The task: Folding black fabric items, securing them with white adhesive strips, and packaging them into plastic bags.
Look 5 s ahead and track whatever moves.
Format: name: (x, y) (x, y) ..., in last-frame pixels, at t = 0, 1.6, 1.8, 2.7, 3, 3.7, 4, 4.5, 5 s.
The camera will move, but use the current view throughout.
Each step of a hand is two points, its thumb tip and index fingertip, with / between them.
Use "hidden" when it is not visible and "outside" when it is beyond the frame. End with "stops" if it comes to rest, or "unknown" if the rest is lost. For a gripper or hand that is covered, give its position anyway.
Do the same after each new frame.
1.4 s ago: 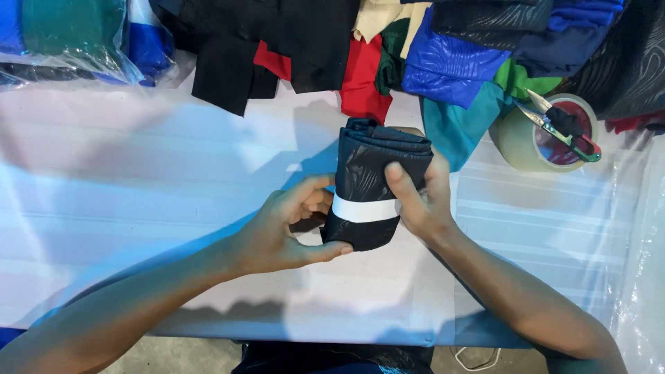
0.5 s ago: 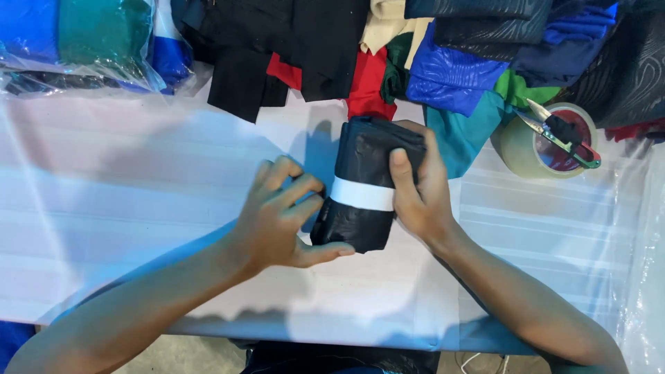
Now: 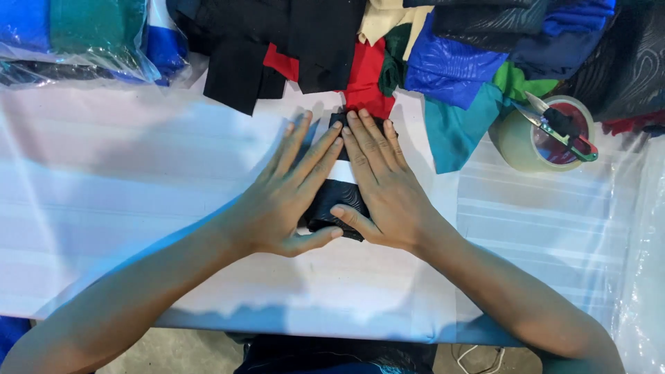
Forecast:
small folded black fabric bundle with white band: (343, 179) (351, 192) (398, 110) stops
clear plastic bag: hidden (580, 216) (377, 196) (290, 176) (294, 165) (287, 227) (284, 209) (273, 205) (250, 162)
left hand: (346, 228)/(342, 139) (332, 237)/(362, 183) (269, 153)/(317, 153) (183, 177)/(173, 173) (164, 166)/(127, 157) (396, 180)/(397, 139) (417, 172)/(400, 178) (411, 192)/(399, 200) (350, 139)/(341, 136)
right hand: (326, 208)/(339, 129) (591, 302)/(564, 259) (373, 264)/(348, 252) (456, 193)/(449, 192) (439, 187)/(442, 181) (420, 190)/(409, 180) (413, 173)/(410, 189) (408, 171)/(405, 183) (458, 146)/(442, 153)

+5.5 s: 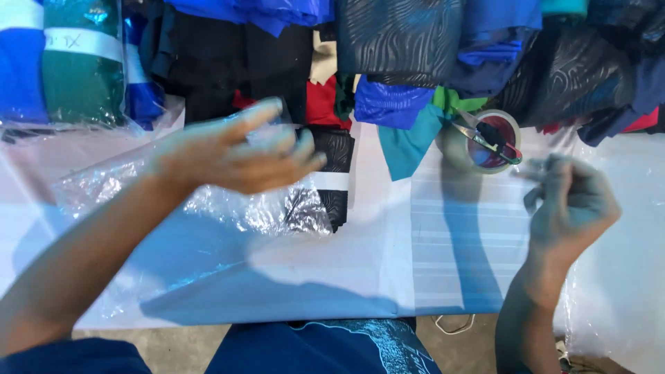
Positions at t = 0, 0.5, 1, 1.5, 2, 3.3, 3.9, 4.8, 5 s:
clear plastic bag: (197, 208) (185, 194) (185, 194) (185, 194) (185, 194) (185, 194) (185, 194) (185, 194) (183, 203)
thread snips: (490, 140) (490, 140) (490, 140) (490, 139) (430, 199) (428, 209) stops
crumpled ball of clear tape: hidden hidden hidden hidden hidden hidden (579, 138) (591, 165) (583, 180)
left hand: (296, 152)/(322, 156) (271, 196)/(279, 191) (357, 220)/(361, 222) (352, 205)/(350, 197) (363, 188)/(352, 175) (241, 193)/(232, 184) (225, 204)/(216, 193) (257, 223)/(254, 206) (269, 225)/(269, 207)
right hand: (560, 160)/(547, 166) (462, 168)/(472, 173) (385, 230)/(380, 208) (486, 153)/(494, 125) (436, 216)/(447, 189) (473, 148)/(481, 124) (573, 147)/(588, 115) (584, 154)/(615, 124) (605, 163)/(598, 143)

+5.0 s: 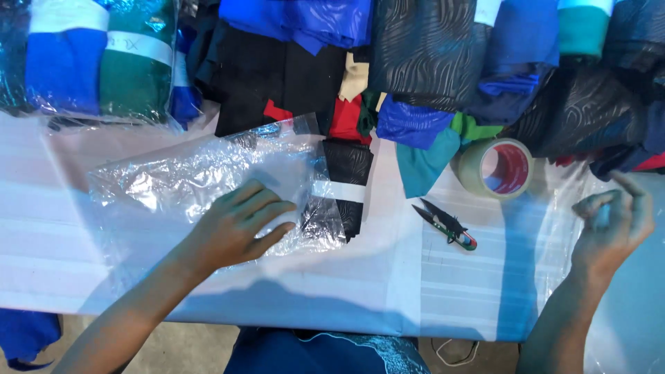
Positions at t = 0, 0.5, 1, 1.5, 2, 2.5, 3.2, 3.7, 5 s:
small folded black fabric bundle with white band: (339, 190) (339, 190) (339, 190) (339, 190) (339, 190) (359, 191) (371, 188) (351, 211) (374, 249)
clear plastic bag: (218, 197) (203, 211) (200, 212) (196, 212) (194, 214) (197, 213) (214, 215) (204, 219) (224, 228)
crumpled ball of clear tape: (601, 213) (573, 195) (555, 184) (539, 214) (518, 253) stops
left hand: (294, 227)/(295, 210) (303, 194)/(327, 189) (302, 206)/(322, 204) (296, 209)/(312, 211) (296, 216)/(300, 217) (296, 220)/(302, 221) (311, 233)/(315, 235) (311, 226)/(317, 227) (337, 249)/(334, 250)
right hand: (623, 198)/(615, 180) (569, 195)/(589, 185) (572, 178)/(579, 190) (577, 177)/(579, 172) (405, 189)/(405, 186) (365, 190)/(379, 180) (374, 191)/(388, 158) (360, 209)/(361, 185) (356, 229)/(349, 215)

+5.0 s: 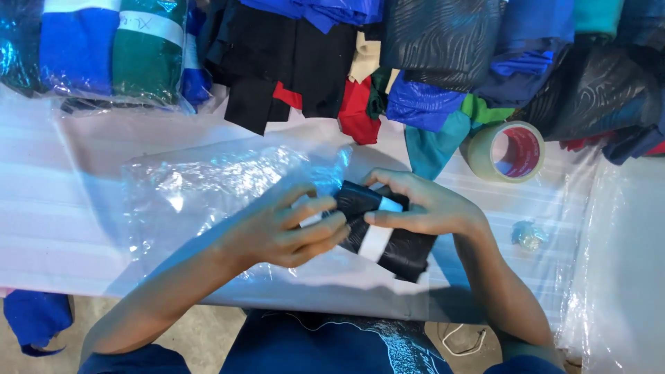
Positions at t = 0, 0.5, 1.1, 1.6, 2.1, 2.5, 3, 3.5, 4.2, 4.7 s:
small folded black fabric bundle with white band: (382, 233) (333, 186) (333, 195) (324, 208) (294, 208) (284, 203) (225, 206) (185, 193) (217, 185) (213, 189)
clear plastic bag: (234, 208) (216, 173) (244, 179) (251, 180) (258, 189) (261, 193) (259, 211) (265, 216) (297, 195) (292, 181)
left hand: (346, 231)/(343, 232) (361, 235)/(360, 232) (347, 254)/(362, 228) (344, 260)/(354, 226) (347, 272)/(358, 243) (349, 283)/(365, 259) (352, 308)/(368, 281) (357, 315)/(380, 291) (273, 231)/(262, 162) (283, 218)/(256, 148)
right hand: (364, 213)/(357, 199) (359, 191)/(347, 184) (357, 208)/(359, 192) (358, 231)/(352, 224) (352, 248)/(345, 245) (342, 246)/(337, 231) (293, 263)/(259, 217) (243, 240)/(207, 208) (367, 244)/(345, 194) (403, 215)/(395, 185)

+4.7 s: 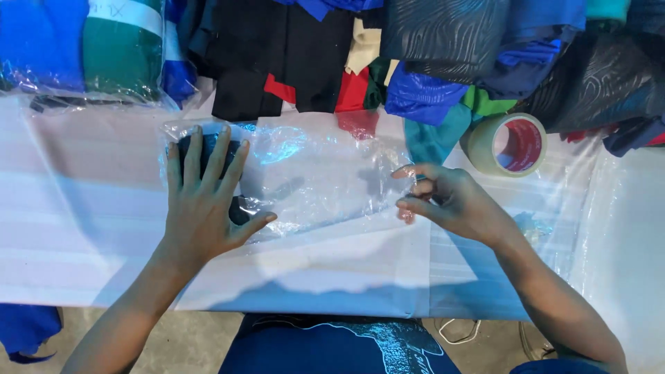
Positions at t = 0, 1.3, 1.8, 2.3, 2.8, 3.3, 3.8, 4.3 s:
clear plastic bag: (286, 177) (254, 188) (287, 186) (283, 193) (283, 195) (281, 195) (276, 190) (269, 191)
long folded black fabric bundle with white band: hidden (352, 185) (482, 211) (469, 215) (412, 216) (351, 207) (352, 205) (340, 210)
left hand: (278, 216)/(247, 142) (301, 220)/(315, 190) (379, 246)/(375, 172) (359, 262)/(341, 184) (355, 269)/(361, 213) (347, 246)/(365, 231) (353, 258)/(375, 246) (362, 265)/(354, 262)
right hand: (402, 211)/(394, 180) (377, 202)/(402, 169) (485, 181)/(486, 165) (461, 204)/(436, 184) (395, 196)/(389, 161) (352, 208)/(348, 178) (365, 190)/(360, 178) (349, 212)/(344, 190)

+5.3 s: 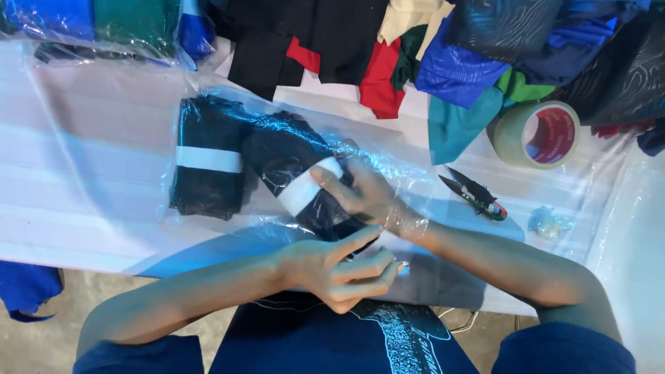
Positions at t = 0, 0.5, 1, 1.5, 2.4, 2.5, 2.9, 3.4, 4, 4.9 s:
clear plastic bag: (296, 177) (276, 165) (295, 190) (295, 190) (295, 190) (295, 190) (295, 190) (295, 190) (295, 190) (289, 166)
long folded black fabric bundle with white band: (309, 182) (486, 253) (390, 125) (332, 99) (364, 80) (365, 84) (371, 88) (405, 119) (465, 129) (510, 177)
left hand: (390, 273)/(388, 263) (362, 246)/(370, 224) (370, 134)/(355, 104) (346, 123)/(314, 72) (359, 187)/(342, 28) (360, 179)/(347, 52) (332, 92)/(361, 67) (385, 143)/(400, 116) (459, 178)/(490, 160) (396, 211)/(429, 181)
right hand: (318, 171)/(333, 177) (482, 243)/(479, 222) (423, 188)/(456, 85) (373, 195)/(364, 138) (368, 171)/(380, 146) (365, 172)/(379, 150) (359, 190)/(376, 146) (389, 197)/(398, 115) (543, 173)/(466, 126) (513, 180)/(512, 158)

